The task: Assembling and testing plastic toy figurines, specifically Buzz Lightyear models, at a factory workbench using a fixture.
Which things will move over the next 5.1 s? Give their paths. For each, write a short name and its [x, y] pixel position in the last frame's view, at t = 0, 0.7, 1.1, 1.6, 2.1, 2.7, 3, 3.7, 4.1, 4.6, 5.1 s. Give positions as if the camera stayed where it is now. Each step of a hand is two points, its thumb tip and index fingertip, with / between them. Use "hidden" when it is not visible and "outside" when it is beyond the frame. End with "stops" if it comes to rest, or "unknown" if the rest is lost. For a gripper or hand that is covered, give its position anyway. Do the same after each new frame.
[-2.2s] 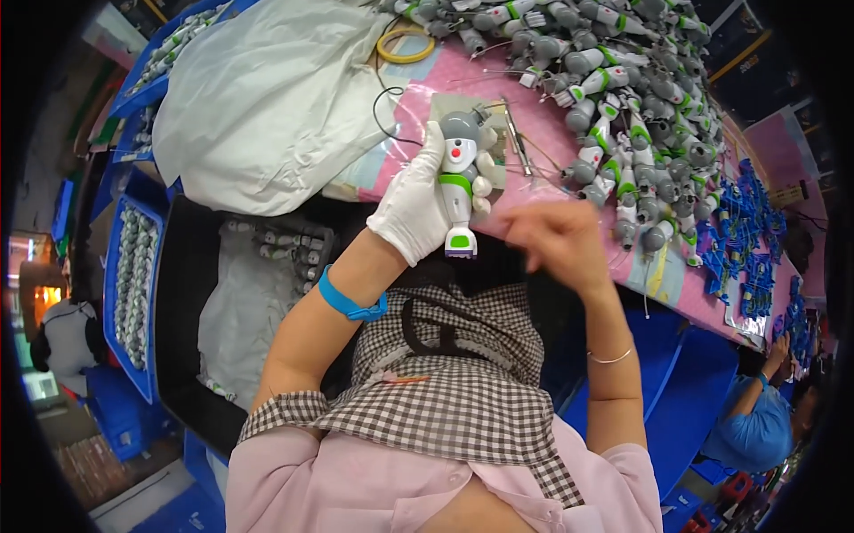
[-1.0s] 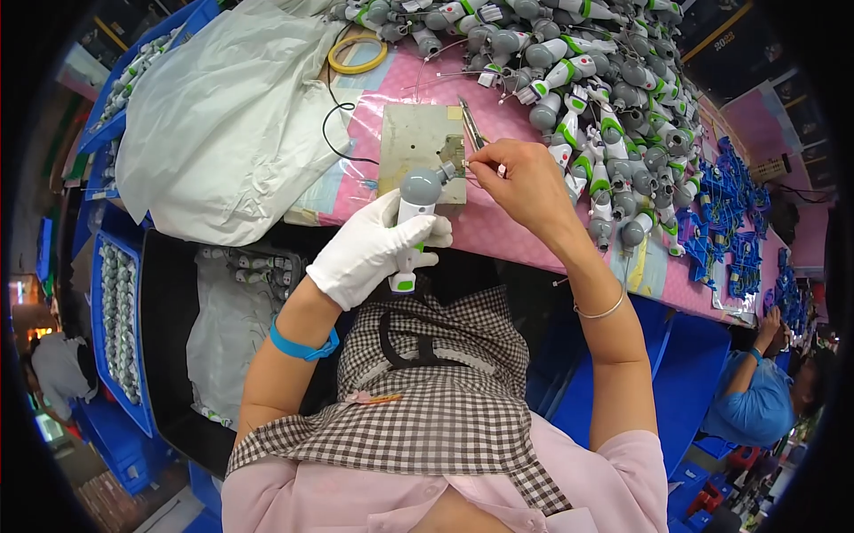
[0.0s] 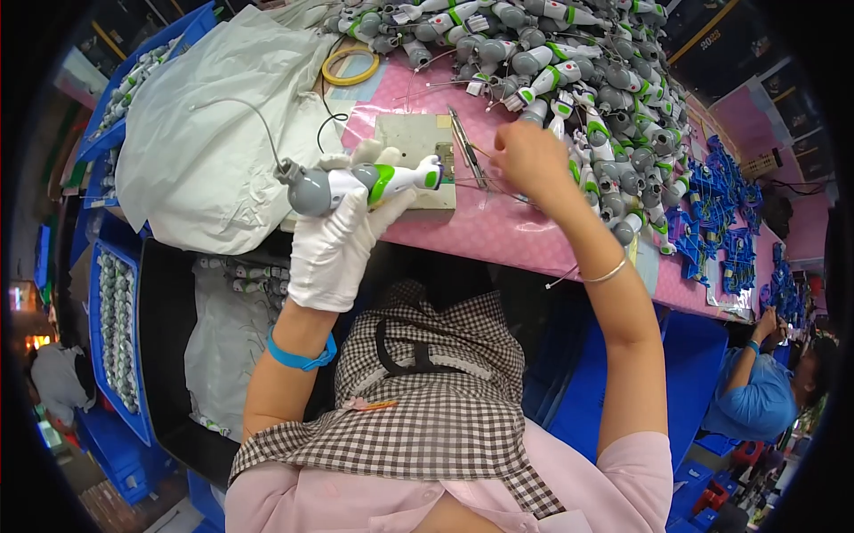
white, green and grey toy arm: [363, 184] [387, 215] [347, 199] [252, 394] [261, 308] hidden hidden hidden [245, 299] stops
white, green and grey toy arm: hidden hidden hidden hidden hidden hidden [674, 177] [533, 172] [408, 164] [392, 209] [413, 266]
thin wooden stick: [480, 151] [431, 186] hidden hidden hidden [495, 142] stops
left hand: [361, 192]/[353, 157] [409, 225]/[374, 200] [320, 222]/[293, 202] [230, 388]/[231, 390] [235, 313]/[238, 314] [239, 288]/[244, 297] [176, 246]/[175, 244] [543, 148]/[544, 137] [364, 127]/[408, 116] [351, 161]/[411, 159] [387, 211]/[449, 228]
right hand: [500, 153]/[510, 151] [431, 207]/[427, 198] [493, 157]/[489, 153] [545, 145]/[543, 129] [620, 152]/[613, 139] [720, 241]/[720, 234] [682, 195]/[677, 180] [583, 133]/[567, 110] [463, 235]/[447, 193] [462, 222]/[450, 217] [502, 143]/[482, 133]

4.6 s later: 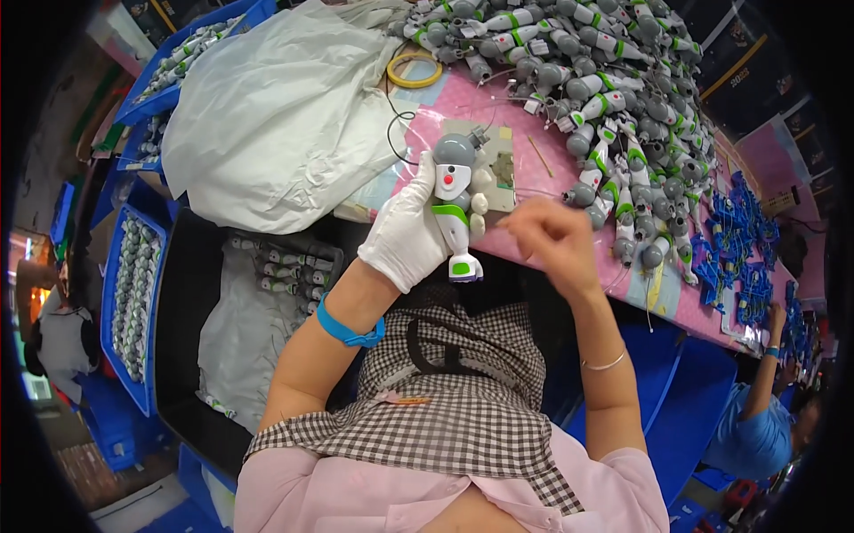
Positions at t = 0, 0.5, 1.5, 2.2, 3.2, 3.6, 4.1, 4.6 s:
white, green and grey toy arm: [452, 204] [456, 264] [457, 226] [446, 230] [451, 238] [451, 240] [455, 238] [430, 220]
thin wooden stick: [539, 155] [539, 155] [539, 155] [530, 146] [466, 205] [464, 214] [463, 215] [497, 195]
left hand: [419, 154]/[473, 161] [443, 207]/[497, 229] [472, 192]/[481, 200] [423, 179]/[478, 200] [417, 198]/[465, 219] [418, 197]/[466, 225] [424, 197]/[468, 226] [371, 191]/[403, 205]
right hand: [514, 223]/[502, 218] [552, 157]/[532, 147] [513, 177]/[512, 192] [535, 150]/[544, 150] [481, 216]/[475, 204] [480, 225]/[473, 213] [478, 226]/[472, 213] [565, 165]/[564, 154]

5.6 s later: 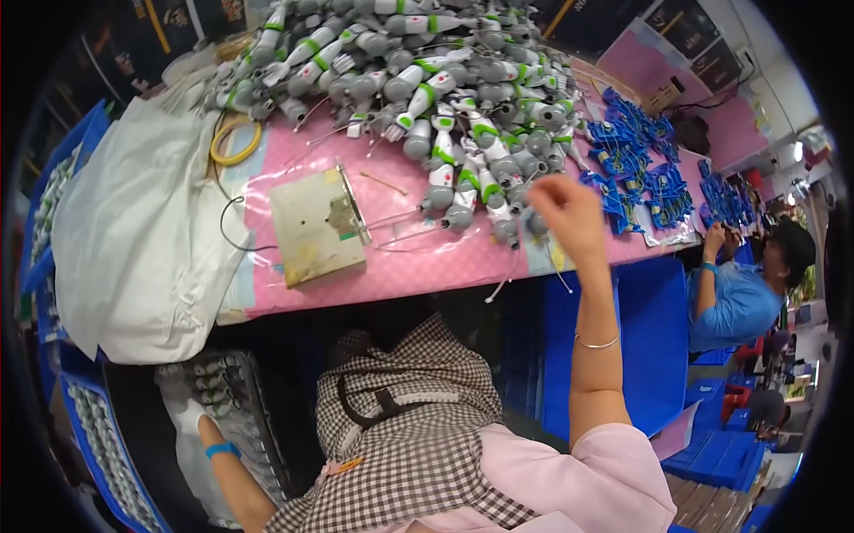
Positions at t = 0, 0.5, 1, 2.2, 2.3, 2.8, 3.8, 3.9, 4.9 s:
white, green and grey toy arm: [496, 207] [493, 195] [374, 182] [338, 210] [338, 208] [358, 307] [323, 300] stops
left hand: [179, 404]/[174, 412] [336, 259]/[335, 218] [365, 160]/[353, 137] [299, 186]/[329, 174] [299, 189]/[330, 175] [341, 288]/[362, 277] [319, 280]/[323, 268] [315, 276]/[325, 267] [313, 274]/[330, 276]
right hand: [532, 194]/[539, 187] [507, 228]/[530, 208] [489, 218]/[464, 179] [384, 272]/[360, 250] [385, 270]/[363, 250] [397, 172]/[374, 170] [351, 215]/[354, 211] [351, 215]/[355, 212] [350, 210]/[361, 211]

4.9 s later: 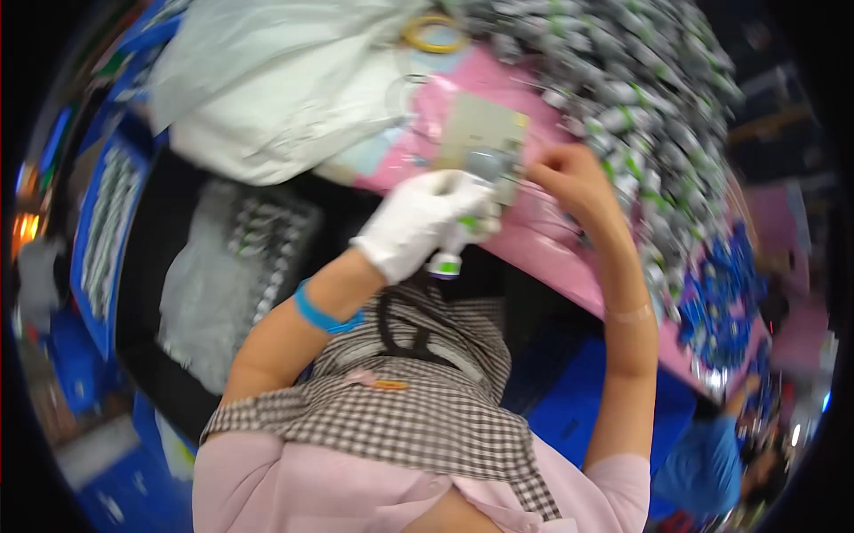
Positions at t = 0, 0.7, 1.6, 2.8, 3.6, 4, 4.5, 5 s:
white, green and grey toy arm: [467, 213] [242, 257] stops
white, green and grey toy arm: hidden hidden [532, 231] [451, 264] [460, 213] [463, 213] [209, 213] [254, 270]
left hand: [485, 188]/[489, 202] [256, 254]/[257, 245] [548, 238]/[549, 203] [494, 255]/[491, 252] [491, 201]/[492, 203] [491, 197]/[495, 202] [207, 191]/[209, 191] [232, 260]/[234, 262]
right hand: [534, 168]/[539, 176] [701, 322]/[702, 301] [539, 286]/[569, 261] [556, 182]/[549, 175] [537, 171]/[541, 172] [530, 173]/[537, 185] [645, 195]/[628, 169] [709, 179]/[705, 152]

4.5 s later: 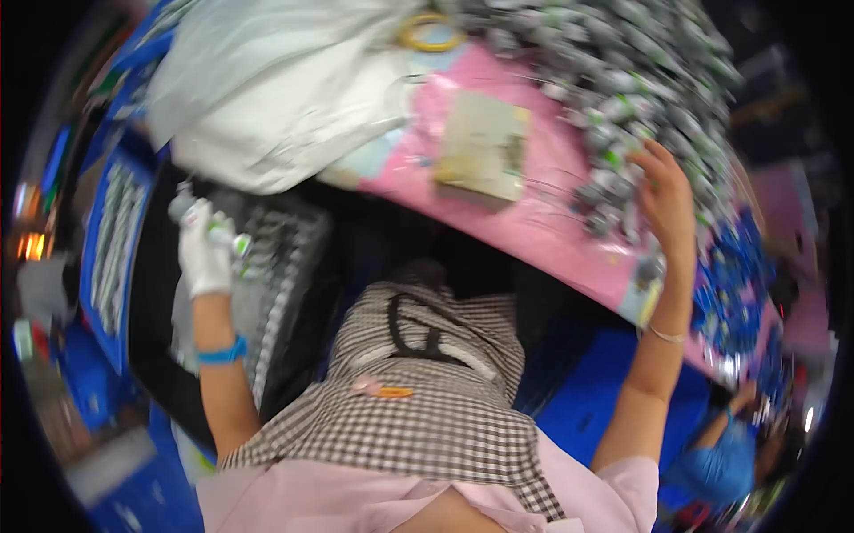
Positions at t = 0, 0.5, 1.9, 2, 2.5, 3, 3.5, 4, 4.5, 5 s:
white, green and grey toy arm: [213, 227] [256, 280] [249, 283] stops
white, green and grey toy arm: hidden [717, 163] [478, 161] [476, 162] [464, 173] [466, 257] [474, 211] [481, 210] [222, 246] [256, 298]
left hand: [210, 205]/[212, 205] [240, 271]/[242, 273] [479, 119]/[474, 120] [457, 103]/[473, 120] [419, 101]/[491, 126] [479, 216]/[496, 232] [488, 185]/[494, 189] [490, 186]/[494, 191] [220, 226]/[226, 227] [240, 287]/[242, 290]
right hand: [652, 184]/[633, 158] [715, 164]/[709, 137] [526, 238]/[509, 197] [516, 248]/[503, 204] [496, 246]/[496, 210] [582, 177]/[562, 164] [539, 167]/[531, 178] [542, 169]/[539, 175] [692, 282]/[706, 264] [756, 264]/[762, 257]

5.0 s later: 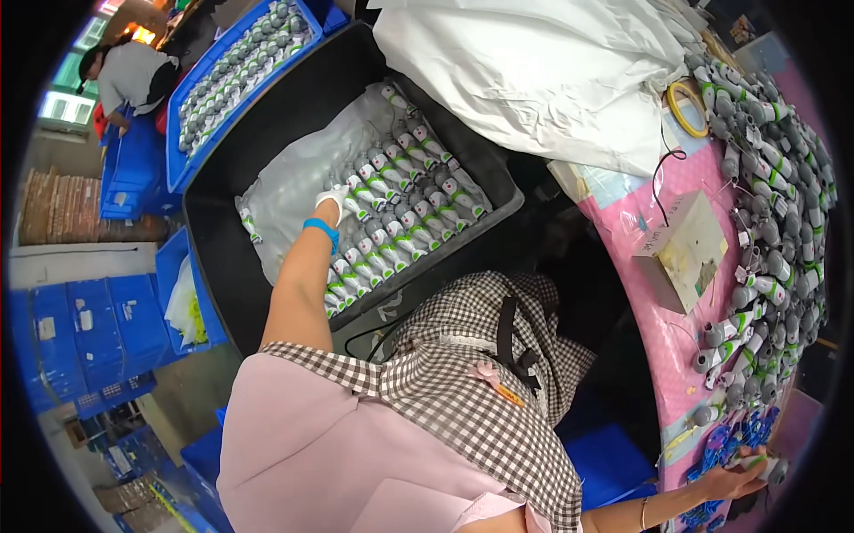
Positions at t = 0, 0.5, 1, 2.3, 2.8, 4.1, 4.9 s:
white, green and grey toy arm: [350, 203] [361, 208] [388, 222] [388, 222] [388, 222] hidden hidden
white, green and grey toy arm: [757, 465] [697, 300] [697, 263] [630, 318] [657, 292] [351, 138] [340, 189]
white, green and grey toy arm: [708, 415] [708, 415] [708, 415] [708, 415] [708, 415] hidden [729, 434]
left hand: [338, 183]/[339, 186] [474, 134]/[482, 137] [706, 202]/[711, 207] [655, 338]/[644, 324] [680, 309]/[666, 297] [370, 128]/[369, 127] [349, 174]/[338, 172]
right hand: [760, 456]/[765, 454] [678, 328]/[714, 302] [672, 346]/[693, 304] [710, 297]/[701, 286] [703, 289]/[698, 284] [711, 429]/[718, 415] [719, 435]/[738, 413]

